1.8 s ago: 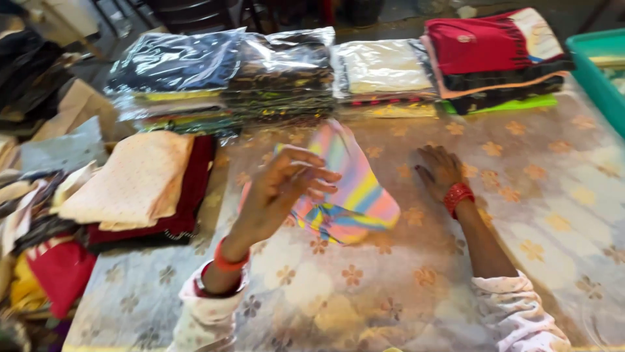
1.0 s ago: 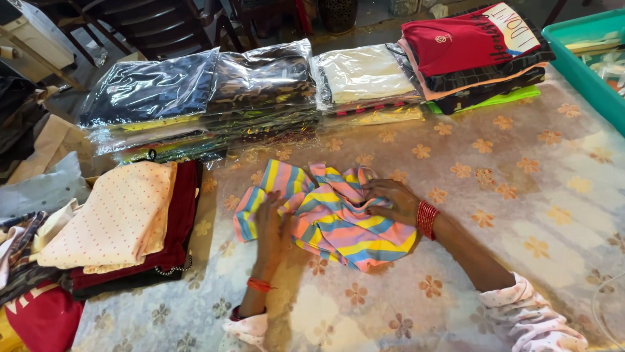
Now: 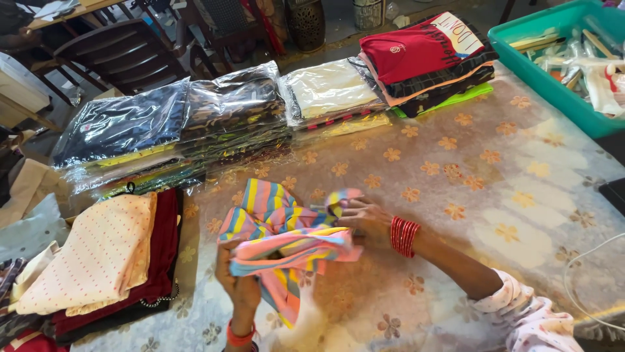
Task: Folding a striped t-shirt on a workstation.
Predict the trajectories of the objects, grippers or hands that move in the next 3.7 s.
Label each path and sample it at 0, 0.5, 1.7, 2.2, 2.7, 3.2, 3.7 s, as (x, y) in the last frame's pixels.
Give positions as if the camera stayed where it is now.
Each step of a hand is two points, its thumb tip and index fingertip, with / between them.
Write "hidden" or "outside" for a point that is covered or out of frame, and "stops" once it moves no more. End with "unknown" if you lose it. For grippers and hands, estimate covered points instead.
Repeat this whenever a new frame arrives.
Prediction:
pink, yellow and blue striped t-shirt: (288, 240) (326, 197) (327, 247) (330, 246) (351, 269) (366, 266) (372, 267)
left hand: (246, 253)/(244, 241) (282, 141)/(294, 116) (216, 230)/(211, 217) (228, 270)/(209, 255) (228, 331)/(212, 316) (268, 190)/(256, 168) (261, 193)/(253, 190)
right hand: (350, 242)/(334, 225) (396, 222)/(375, 212) (380, 289)/(360, 258) (454, 299)/(441, 284) (528, 262)/(505, 247) (506, 228)/(509, 204) (450, 179)/(462, 167)

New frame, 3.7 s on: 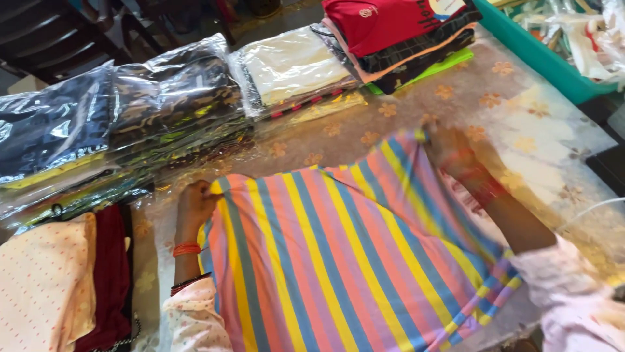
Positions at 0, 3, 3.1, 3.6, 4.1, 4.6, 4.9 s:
pink, yellow and blue striped t-shirt: (352, 259) (350, 235) (350, 235) (343, 241) (336, 243) (345, 248) (346, 250)
left hand: (222, 197)/(212, 195) (182, 304)/(170, 293) (180, 262)/(167, 254) (190, 208)/(179, 205) (190, 206)/(183, 204) (179, 198)/(173, 206) (200, 186)/(180, 188)

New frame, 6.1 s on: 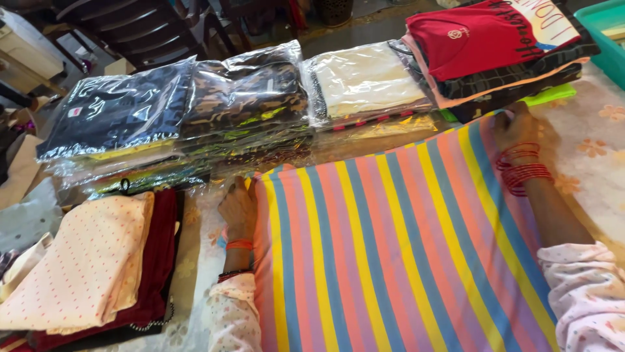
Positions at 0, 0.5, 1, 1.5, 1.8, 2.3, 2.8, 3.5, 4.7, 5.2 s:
pink, yellow and blue striped t-shirt: (400, 254) (393, 257) (389, 250) (388, 245) (388, 248) (385, 257) (384, 258) (390, 265) (398, 268) (396, 263)
left hand: (252, 180)/(241, 184) (262, 200)/(237, 193) (279, 231)/(251, 205) (276, 238)/(247, 218) (289, 334)/(261, 298) (250, 345)/(228, 314) outside (319, 245)/(302, 216) (244, 192)/(232, 191) (291, 208)/(273, 197)
right hand: (501, 112)/(503, 112) (483, 130)/(499, 112) (460, 183)/(472, 158) (471, 190)/(492, 161) (477, 281)/(482, 245) (510, 285)/(519, 249) (495, 341)/(498, 289) (398, 252)/(401, 211) (499, 173)/(515, 144) (462, 184)/(479, 151)

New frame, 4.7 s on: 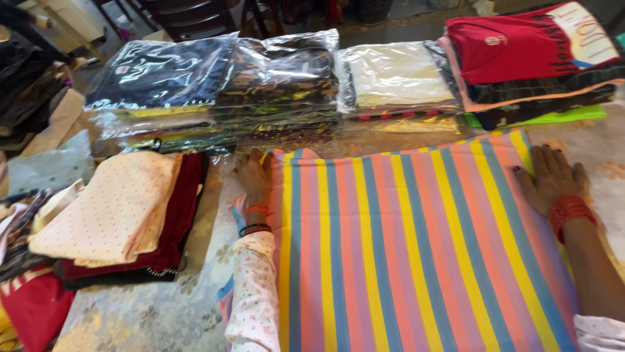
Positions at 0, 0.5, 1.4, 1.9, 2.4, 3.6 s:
pink, yellow and blue striped t-shirt: (405, 249) (406, 239) (393, 223) (399, 226) (399, 234) (410, 237)
left hand: (270, 156)/(259, 154) (313, 173)/(298, 160) (295, 171)/(280, 150) (353, 308)/(359, 270) (311, 338)/(305, 285) outside
right hand: (519, 170)/(539, 145) (481, 174)/(503, 144) (516, 154)/(534, 128) (461, 288)/(471, 247) (563, 304)/(600, 272) (605, 333)/(606, 336)

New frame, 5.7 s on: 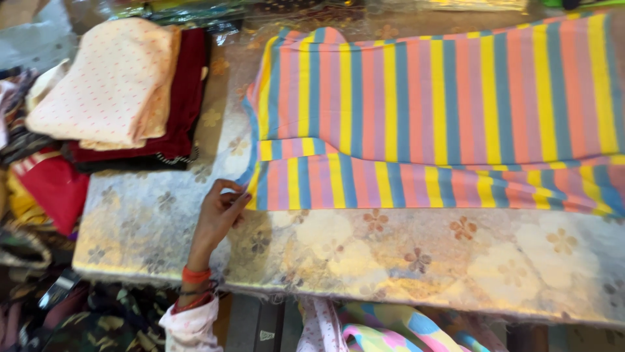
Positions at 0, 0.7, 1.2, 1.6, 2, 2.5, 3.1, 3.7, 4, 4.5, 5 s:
pink, yellow and blue striped t-shirt: (439, 125) (411, 142) (410, 137) (410, 135) (418, 138) (418, 137) (442, 127) (434, 127) (437, 128) (431, 121) (406, 145)
left hand: (246, 196)/(241, 194) (249, 201)/(241, 187) (296, 205)/(297, 198) (294, 207)/(294, 200) (318, 192)/(319, 180) (350, 196)/(357, 163) (215, 173)/(246, 156) (235, 173)/(262, 167) (228, 176)/(254, 169) (274, 204)/(265, 174) (271, 135)/(266, 114)
right hand: (598, 186)/(612, 166) outside outside outside (574, 176)/(588, 150) (618, 200)/outside (397, 156)/(390, 130) (312, 167)/(311, 149) (317, 183)/(312, 175) (315, 206)/(299, 177) (518, 69)/(499, 46)

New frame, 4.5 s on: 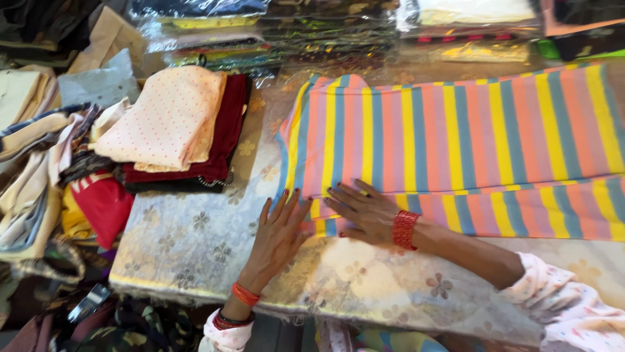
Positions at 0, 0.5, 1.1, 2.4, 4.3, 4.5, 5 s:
pink, yellow and blue striped t-shirt: (449, 158) (426, 180) (463, 168) (452, 164) (451, 177) stops
left hand: (303, 227)/(296, 199) (303, 164)/(299, 146) (348, 86)/(335, 75) (340, 85)/(329, 81) (303, 117)/(298, 109) (293, 123)/(292, 119) (337, 133)/(335, 124)
right hand: (340, 232)/(327, 203) (531, 116)/(512, 96) (581, 84)/(571, 73) (600, 81)/(601, 72) unknown

